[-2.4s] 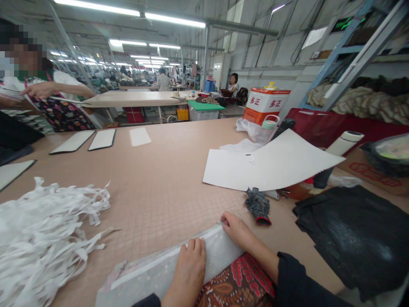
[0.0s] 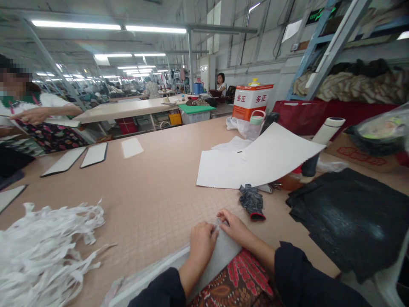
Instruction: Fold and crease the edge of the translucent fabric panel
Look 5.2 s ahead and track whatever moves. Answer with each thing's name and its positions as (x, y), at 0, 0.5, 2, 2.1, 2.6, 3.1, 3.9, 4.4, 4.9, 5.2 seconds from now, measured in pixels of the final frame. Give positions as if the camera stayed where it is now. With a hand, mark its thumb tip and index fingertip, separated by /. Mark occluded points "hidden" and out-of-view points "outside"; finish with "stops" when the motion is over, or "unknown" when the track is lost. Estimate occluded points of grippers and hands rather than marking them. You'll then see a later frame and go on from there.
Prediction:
translucent fabric panel with red patterned cloth: (204, 271) (204, 270) (204, 269) (206, 270) (202, 277) (191, 287) (179, 300) (174, 304) outside outside
left hand: (215, 232)/(214, 233) (214, 238)/(217, 228) (211, 234)/(215, 229) (209, 233)/(212, 231) (205, 243)/(207, 243) (169, 265)/(173, 267) (140, 289)/(146, 291) outside/(138, 304) outside outside
right hand: (223, 226)/(217, 218) (219, 222)/(220, 226) (219, 220)/(214, 221) (219, 225)/(213, 226) (218, 237)/(213, 239) (216, 236)/(214, 239) (210, 241)/(205, 247) (194, 266)/(185, 267) (148, 299)/(142, 305) outside

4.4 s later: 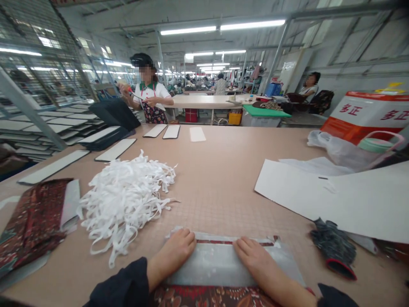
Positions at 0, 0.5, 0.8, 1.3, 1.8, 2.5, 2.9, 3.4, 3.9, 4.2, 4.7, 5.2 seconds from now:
translucent fabric panel with red patterned cloth: (220, 268) (217, 270) (213, 268) (212, 270) (205, 270) (203, 272) (203, 271) (203, 270) (214, 266) (223, 264) (230, 272) (229, 264)
left hand: (193, 248)/(194, 247) (184, 251)/(186, 250) (179, 253)/(182, 250) (175, 252)/(180, 250) (170, 248)/(169, 238) (170, 246)/(173, 243) (171, 250)/(177, 242) (171, 250)/(177, 242) (169, 244)/(178, 236) (184, 237)/(188, 237) (199, 262)/(199, 268) (219, 271)/(224, 273)
right hand: (243, 254)/(234, 248) (201, 249)/(196, 249) (189, 252)/(184, 249) (237, 251)/(228, 254) (192, 245)/(189, 247) (179, 234)/(176, 239) (176, 235)/(174, 238) (178, 239)/(176, 243) (213, 250)/(210, 245) (257, 242)/(254, 244) (289, 286)/(281, 280) (259, 248)/(255, 249)

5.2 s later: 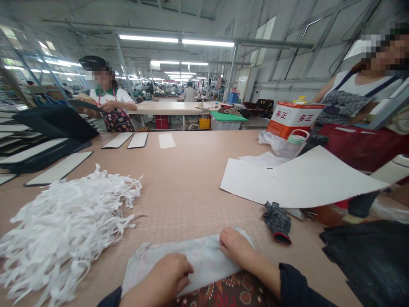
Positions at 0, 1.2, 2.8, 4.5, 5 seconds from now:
translucent fabric panel with red patterned cloth: (198, 271) (180, 276) (197, 255) stops
white fabric strip: hidden hidden hidden (200, 235) (200, 249)
left hand: (186, 282)/(192, 283) (155, 272)/(155, 272) (154, 205)/(158, 208) (137, 253)/(139, 257) (137, 269)/(138, 272)
right hand: (225, 246)/(222, 247) (153, 259)/(146, 260) (239, 195)/(241, 200) (245, 222)/(245, 225) unknown

